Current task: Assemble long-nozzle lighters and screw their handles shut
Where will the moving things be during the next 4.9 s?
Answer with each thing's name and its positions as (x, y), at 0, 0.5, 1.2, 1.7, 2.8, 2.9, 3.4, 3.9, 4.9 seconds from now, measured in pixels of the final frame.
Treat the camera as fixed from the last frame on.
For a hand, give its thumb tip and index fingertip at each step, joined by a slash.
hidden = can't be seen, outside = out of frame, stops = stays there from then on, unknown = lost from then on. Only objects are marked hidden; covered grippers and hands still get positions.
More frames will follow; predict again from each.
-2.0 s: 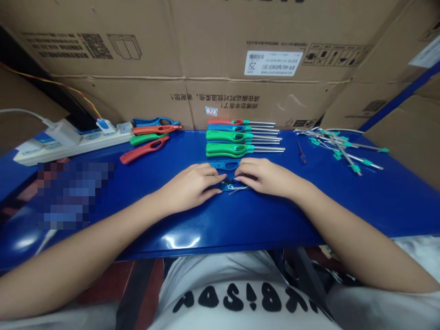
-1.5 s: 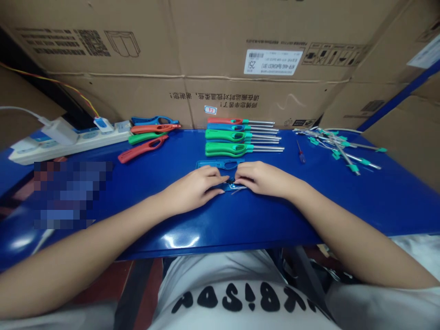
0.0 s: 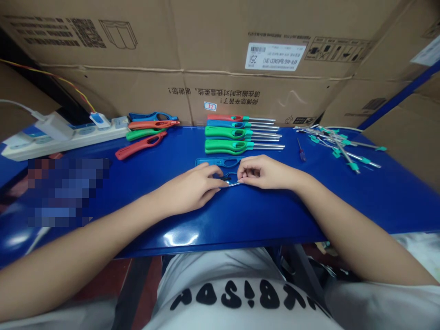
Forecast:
left hand: (218, 188)/(229, 187) (217, 189)/(229, 187) (219, 188)/(228, 188) (217, 189)/(228, 189) (220, 189)/(227, 188) (220, 189)/(227, 188) (220, 189)/(227, 187) (219, 189)/(226, 187) (218, 187)/(224, 179)
right hand: (242, 181)/(241, 183) (240, 182)/(242, 183) (242, 180)/(242, 182) (245, 184)/(238, 185) (245, 186)/(235, 187) (244, 187)/(235, 187) (242, 189)/(231, 187) (242, 190)/(230, 189) (242, 190)/(227, 185)

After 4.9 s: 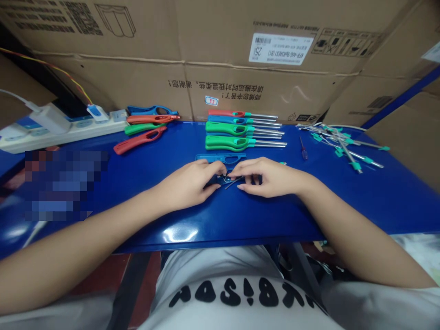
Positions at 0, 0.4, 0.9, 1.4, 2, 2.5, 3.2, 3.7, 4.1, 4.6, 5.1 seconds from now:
green plastic trigger: hidden hidden hidden hidden hidden (263, 158) (232, 178) (229, 179) stops
metal nozzle tube with green tip and wires: (243, 179) (246, 178) (267, 177) (267, 177) (267, 177) (267, 177) hidden hidden hidden hidden hidden
open blue lighter handle shell: (225, 180) (225, 180) (228, 178) (230, 177) (229, 177) (226, 179) (221, 182) (219, 183) stops
right hand: (242, 187)/(227, 182) (245, 187)/(229, 183) (278, 142)/(272, 139) (332, 145)/(327, 141) (321, 139)/(320, 139) (269, 158)/(273, 158) (242, 178)/(242, 181) (239, 179)/(240, 183) (237, 180)/(238, 184) (238, 182)/(240, 187) (241, 183)/(239, 188)

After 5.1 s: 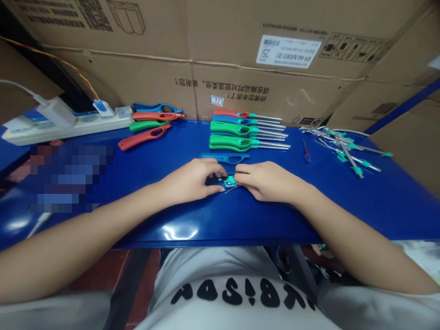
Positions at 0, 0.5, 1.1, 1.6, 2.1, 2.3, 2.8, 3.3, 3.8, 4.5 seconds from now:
open blue lighter handle shell: (220, 182) (225, 182) (228, 184) (229, 183) (231, 183) (231, 183) (232, 183) (231, 182) (230, 182) (228, 180)
left hand: (224, 188)/(227, 179) (224, 189)/(234, 176) (224, 190)/(235, 181) (225, 189)/(236, 179) (226, 189)/(234, 184) stops

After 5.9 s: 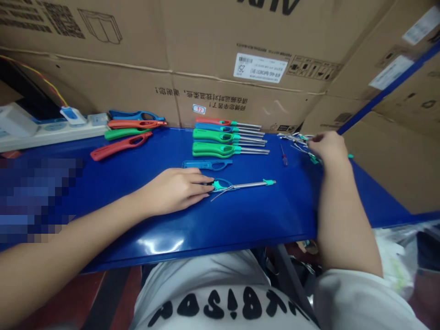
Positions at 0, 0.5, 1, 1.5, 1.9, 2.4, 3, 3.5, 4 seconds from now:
small metal igniter with white wire: hidden hidden hidden hidden hidden (262, 127) (199, 158) (202, 166) (205, 170)
open blue lighter handle shell: (213, 186) (213, 187) (212, 185) (213, 186) (215, 187) (201, 188) stops
left hand: (207, 195)/(213, 192) (205, 193)/(212, 188) (201, 194)/(212, 192) (202, 193)/(215, 191) (203, 195)/(215, 191) (216, 186)/(218, 165) (208, 166)/(206, 161) (207, 169)/(201, 168) (213, 174)/(206, 175)
right hand: (309, 143)/(306, 142) (305, 148)/(302, 148) (300, 148)/(299, 152) (304, 152)/(303, 150) (302, 153)/(302, 150) (256, 135)/(260, 134) (218, 200)/(212, 198) (217, 195)/(216, 197) (216, 186)/(216, 184)

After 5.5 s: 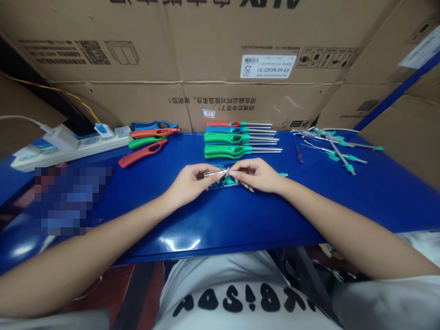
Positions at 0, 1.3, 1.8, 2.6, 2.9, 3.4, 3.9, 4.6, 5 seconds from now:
right hand: (228, 176)/(228, 177) (229, 174)/(232, 178) (226, 174)/(233, 180) (224, 176)/(233, 179) (224, 172)/(234, 174) (223, 175)/(233, 176) (228, 170)/(233, 169) (227, 172)/(232, 176) (229, 179)/(228, 170)

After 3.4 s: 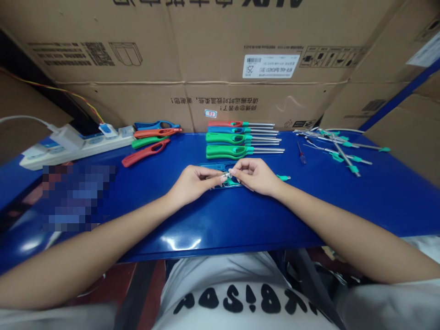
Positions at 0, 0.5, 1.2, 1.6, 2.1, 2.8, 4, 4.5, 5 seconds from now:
small metal igniter with white wire: (224, 174) (220, 174) (220, 175) (220, 174) (220, 172) (215, 184) (221, 188) stops
left hand: (229, 180)/(228, 176) (228, 179)/(227, 174) (227, 181)/(225, 173) (227, 179)/(225, 172) (226, 177)/(224, 172) (219, 189)/(216, 184) (219, 191)/(222, 189) stops
right hand: (224, 175)/(234, 176) (230, 170)/(234, 169) (228, 172)/(233, 177) (230, 179)/(230, 170) (230, 177)/(230, 168) (235, 164)/(234, 158) (226, 182)/(225, 176) (227, 183)/(225, 176) (237, 181)/(237, 178)

